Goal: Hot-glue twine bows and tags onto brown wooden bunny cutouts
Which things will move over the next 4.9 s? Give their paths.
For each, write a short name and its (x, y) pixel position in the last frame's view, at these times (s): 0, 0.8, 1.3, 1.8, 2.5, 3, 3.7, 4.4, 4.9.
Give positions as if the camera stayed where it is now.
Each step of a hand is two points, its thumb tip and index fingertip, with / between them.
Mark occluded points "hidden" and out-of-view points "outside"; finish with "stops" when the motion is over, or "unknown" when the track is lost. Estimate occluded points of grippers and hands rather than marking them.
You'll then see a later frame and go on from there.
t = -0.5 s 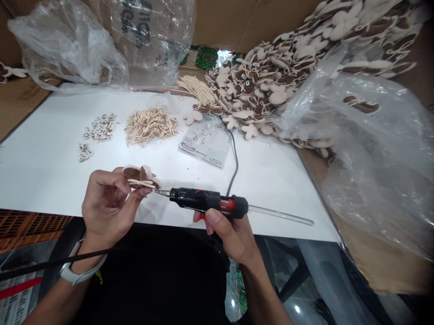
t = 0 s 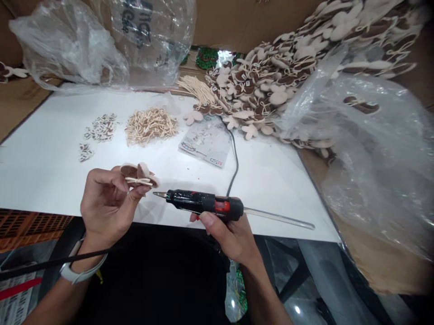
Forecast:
black hot glue gun: (203, 203) (206, 201) (208, 200) (208, 199) (208, 198) (208, 198) (224, 182) (212, 178) (221, 185)
brown bunny cutout with bow and tag: (138, 177) (127, 170) (126, 171) (123, 172) (123, 171) (124, 174) (145, 180) (166, 203) (166, 200)
left hand: (151, 184)/(126, 191) (137, 173)/(121, 148) (135, 172)/(117, 154) (135, 175)/(115, 159) (134, 174)/(113, 155) (136, 176)/(114, 159) (158, 190)/(150, 162) (172, 225)/(177, 187) (176, 220)/(167, 187)
right hand: (192, 209)/(194, 226) (195, 207)/(197, 227) (198, 205)/(194, 221) (199, 204)/(191, 219) (199, 203)/(191, 218) (200, 204)/(191, 219) (202, 185)/(200, 201) (174, 208)/(190, 195) (179, 201)/(185, 200)

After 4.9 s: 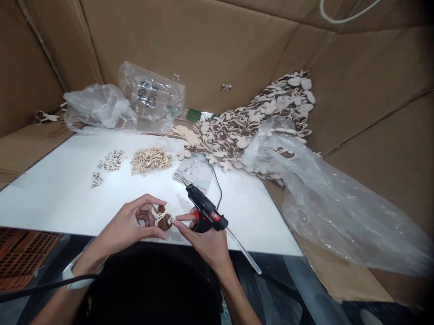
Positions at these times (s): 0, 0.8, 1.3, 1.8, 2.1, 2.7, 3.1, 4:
black hot glue gun: (205, 206) (196, 212) (197, 212) (211, 206) (212, 201) (215, 204) (207, 212) (201, 216)
brown bunny cutout with bow and tag: (163, 218) (163, 218) (164, 218) (166, 217) (168, 216) (173, 216) (169, 215) (167, 215)
left hand: (170, 233)/(163, 208) (169, 231)/(164, 208) (169, 230)/(164, 208) (168, 223)/(163, 207) (164, 215)/(169, 211) (170, 217)/(181, 214) (167, 215)/(174, 211) (166, 210)/(170, 211)
right hand: (173, 218)/(178, 219) (175, 220)/(175, 222) (176, 220)/(179, 221) (184, 214)/(182, 218) (190, 211)/(196, 215) (211, 204)/(209, 221) (203, 213)/(207, 231) (193, 216)/(202, 235)

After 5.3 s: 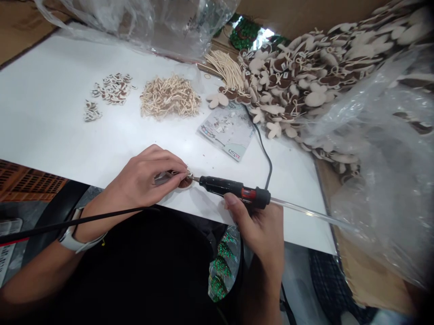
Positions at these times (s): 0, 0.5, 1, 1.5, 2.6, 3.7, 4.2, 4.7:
black hot glue gun: (234, 190) (235, 190) (234, 190) (232, 192) (265, 189) (263, 188) (272, 187) (274, 187)
left hand: (186, 174)/(189, 177) (186, 174)/(189, 177) (186, 174)/(188, 177) (185, 174)/(190, 177) (184, 187)/(201, 177) (188, 179)/(194, 172) (156, 152)/(160, 162) unknown
right hand: (221, 190)/(223, 210) (222, 191)/(220, 205) (222, 191)/(225, 208) (222, 194)/(224, 209) (263, 189)/(236, 205) (266, 189)/(235, 204) (278, 189)/(238, 203) (281, 187)/(241, 202)

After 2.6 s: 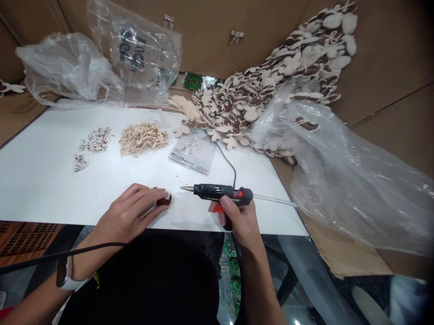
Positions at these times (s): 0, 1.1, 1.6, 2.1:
left hand: (163, 206)/(172, 195) (165, 200)/(167, 193) (132, 184)/(136, 191) unknown
right hand: (217, 194)/(208, 212) (218, 193)/(208, 211) (224, 191)/(209, 210) (225, 190)/(211, 208)

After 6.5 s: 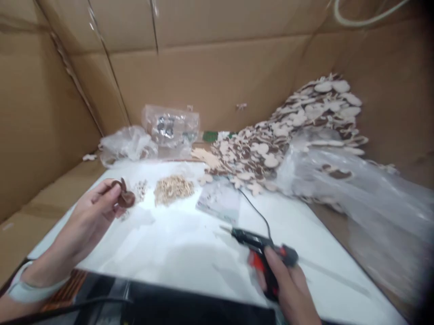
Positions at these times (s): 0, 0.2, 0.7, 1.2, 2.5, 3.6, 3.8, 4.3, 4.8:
black hot glue gun: (261, 246) (261, 248) (244, 243) (223, 261) (222, 261) (221, 261) (226, 258) (239, 252) (241, 251)
brown bunny cutout: (125, 195) (178, 269) (184, 257) (178, 258) (177, 256) (175, 253) (175, 252) (189, 261) (191, 262)
left hand: (122, 183)/(123, 193) (178, 256)/(172, 246) (183, 244)/(183, 242) (180, 244)/(180, 238) (180, 243)/(178, 240) (178, 240)/(177, 237) (177, 238)/(176, 237) (188, 245)/(190, 247) (184, 240)/(183, 240)
right hand: (264, 241)/(257, 275) (260, 249)/(242, 263) (247, 242)/(229, 259) (231, 256)/(231, 300) (224, 258)/(231, 301) (221, 260)/(233, 303) (227, 255)/(223, 285) (247, 250)/(228, 274) (251, 252)/(236, 288)

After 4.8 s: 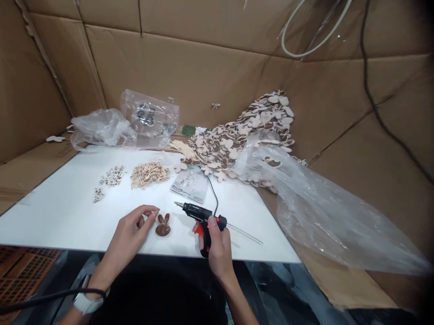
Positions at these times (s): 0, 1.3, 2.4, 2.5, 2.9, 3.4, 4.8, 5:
black hot glue gun: (203, 215) (198, 218) (195, 203) (197, 205) (196, 206) (191, 205) stops
cream twine bow: hidden (125, 189) (165, 221) (165, 221) (167, 220) (165, 222) stops
left hand: (159, 211)/(158, 214) (123, 192)/(120, 194) (160, 221)/(166, 223) (165, 221)/(169, 227) (165, 228)/(174, 225) (161, 220)/(162, 221) stops
right hand: (209, 213)/(197, 242) (202, 213)/(197, 246) (166, 219)/(171, 215) (167, 219)/(172, 216) (170, 218)/(172, 219) stops

